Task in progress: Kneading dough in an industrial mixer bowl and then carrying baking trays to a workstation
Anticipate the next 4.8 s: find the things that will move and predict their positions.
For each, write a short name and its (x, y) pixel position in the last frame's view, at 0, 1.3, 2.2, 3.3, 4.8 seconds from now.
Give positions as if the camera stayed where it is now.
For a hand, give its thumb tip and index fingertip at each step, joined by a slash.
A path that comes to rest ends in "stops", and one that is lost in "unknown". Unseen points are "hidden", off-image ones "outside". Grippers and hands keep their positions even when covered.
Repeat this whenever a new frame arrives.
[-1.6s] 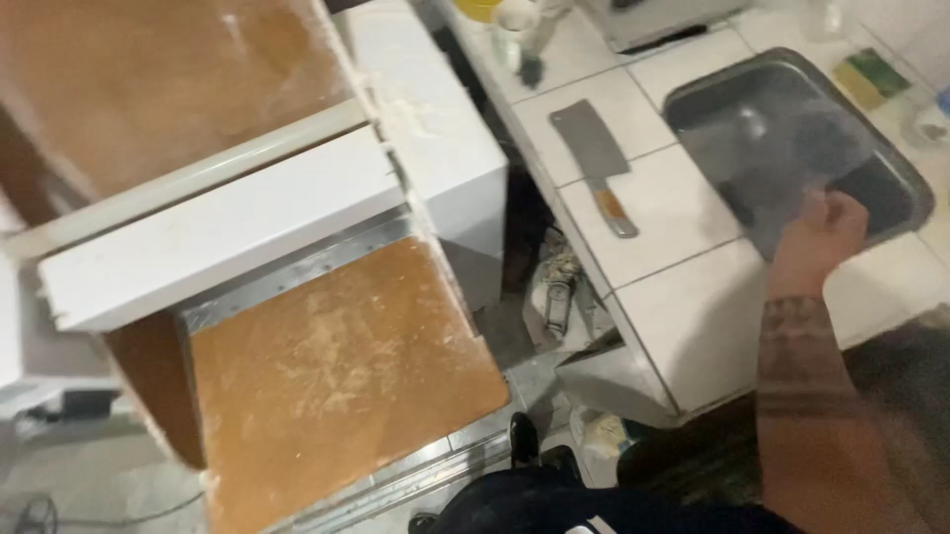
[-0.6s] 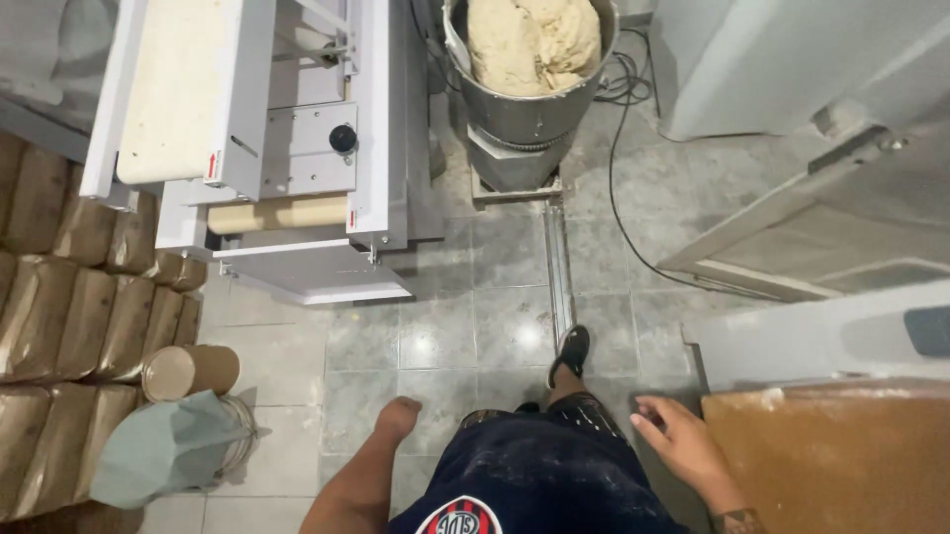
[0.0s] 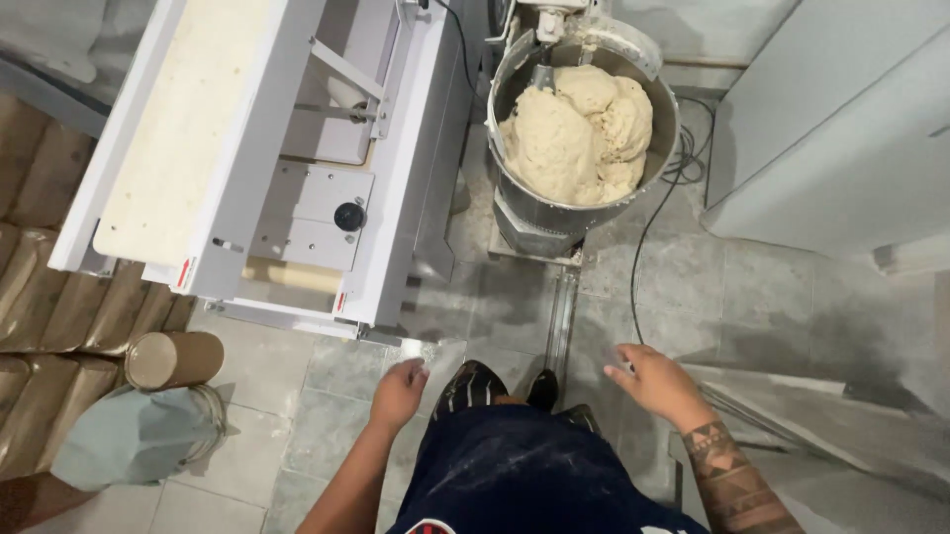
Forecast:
large mass of pale dough: (576, 136) (577, 117) (581, 131) (567, 120) (568, 91)
left hand: (421, 368)/(419, 361) (265, 98)/(227, 109) (271, 102)/(236, 111) (266, 114)/(232, 117) (265, 107)/(231, 109)
right hand: (609, 369)/(617, 352) (560, 153)/(583, 120) (584, 170)/(592, 137) (576, 86)/(581, 73) unknown

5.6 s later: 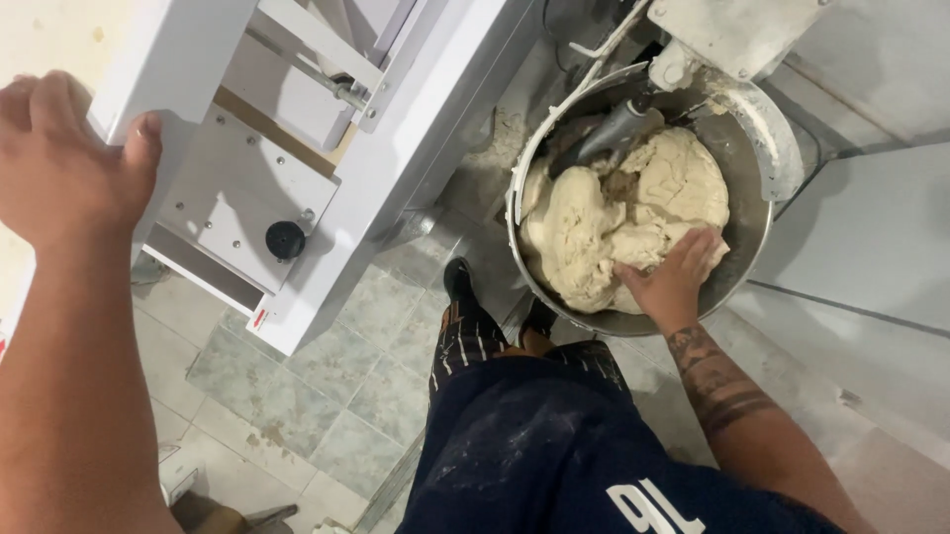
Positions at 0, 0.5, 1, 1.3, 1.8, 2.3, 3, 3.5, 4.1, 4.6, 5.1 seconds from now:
left hand: (151, 111)/(82, 122) (153, 116)/(82, 136) (153, 120)/(87, 124) (147, 118)/(81, 115) (147, 120)/(81, 110) (150, 111)/(76, 97) (149, 115)/(71, 99) (153, 117)/(61, 91) (152, 110)/(66, 87) (154, 120)/(80, 120) unknown
right hand: (615, 272)/(697, 229) (601, 245)/(674, 198) (604, 251)/(671, 197) (608, 251)/(673, 198) (611, 249)/(667, 193) (617, 249)/(661, 189) (618, 255)/(642, 189) (625, 259)/(642, 211) (638, 242)/(683, 209) (651, 211)/(677, 197) (634, 211)/(657, 196)

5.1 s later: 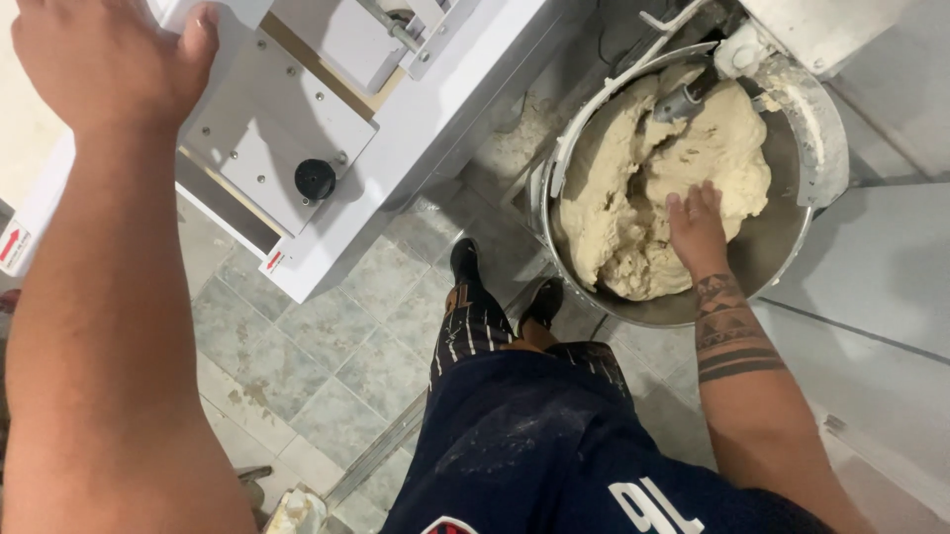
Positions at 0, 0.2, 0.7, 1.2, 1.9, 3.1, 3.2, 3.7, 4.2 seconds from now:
large mass of pale dough: (665, 187) (661, 184) (663, 188) (655, 189) (652, 203) stops
right hand: (674, 194)/(696, 183) (662, 185)/(681, 175) (589, 202)/(639, 161) (610, 228)/(639, 224) (653, 218)/(677, 219) (642, 251)/(689, 208) (644, 258)/(684, 213) (592, 285)/(677, 241) (635, 272)/(684, 220)

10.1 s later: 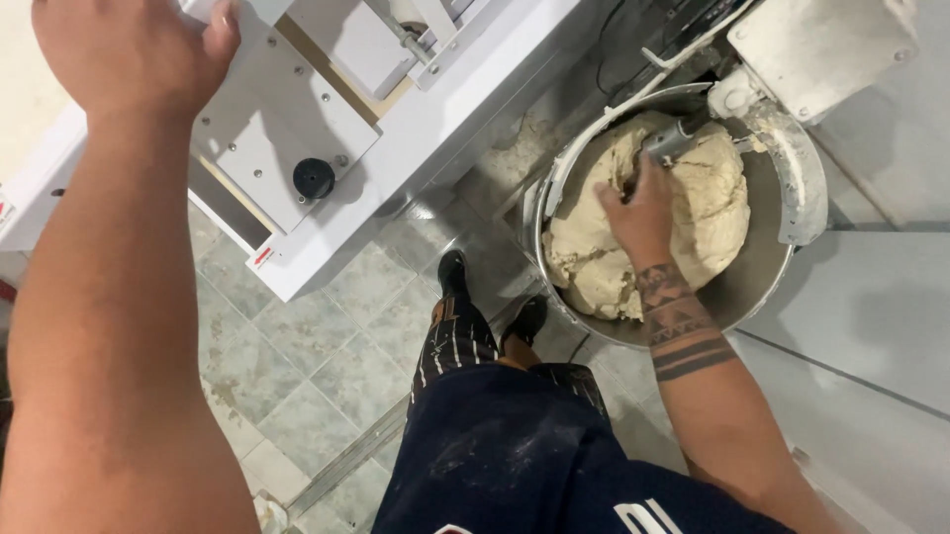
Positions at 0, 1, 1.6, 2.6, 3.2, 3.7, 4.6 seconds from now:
large mass of pale dough: (647, 220) (643, 217) (634, 229) (633, 230) (628, 236) (643, 232) (648, 243)
left hand: outside/(153, 6) (220, 12)/outside (223, 3)/outside (222, 3)/outside (216, 14)/outside (221, 14)/outside outside
right hand: (595, 194)/(645, 156) (607, 305)/(650, 273) (630, 311)/(663, 277) (634, 299)/(686, 260) (661, 287)/(693, 254) (618, 312)/(686, 258) (678, 293)/(694, 262)

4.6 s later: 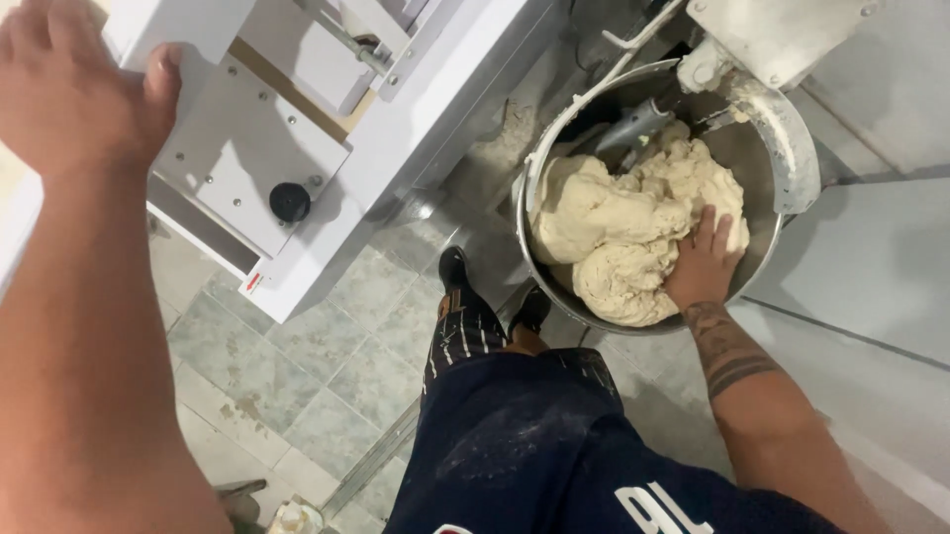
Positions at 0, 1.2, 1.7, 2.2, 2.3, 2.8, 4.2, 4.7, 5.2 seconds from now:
large mass of pale dough: (638, 225) (655, 222) (658, 213) (656, 208) (655, 205) (654, 197) (629, 205) (644, 201) (642, 202)
left hand: (170, 33)/(88, 25) (174, 31)/(118, 103) (180, 44)/(115, 90) (170, 51)/(87, 29) (173, 50)/(85, 28) (168, 46)/(77, 2) (542, 251)/(561, 202) (629, 177)/(649, 148) (632, 217)/(647, 170)
right hand: (673, 273)/(686, 240) (624, 260)/(646, 233) (608, 257)/(629, 220) (668, 240)/(659, 230) (686, 238)/(701, 229) (623, 284)/(686, 234) (614, 292)/(654, 246) (628, 265)/(652, 247) (641, 255)/(660, 225)

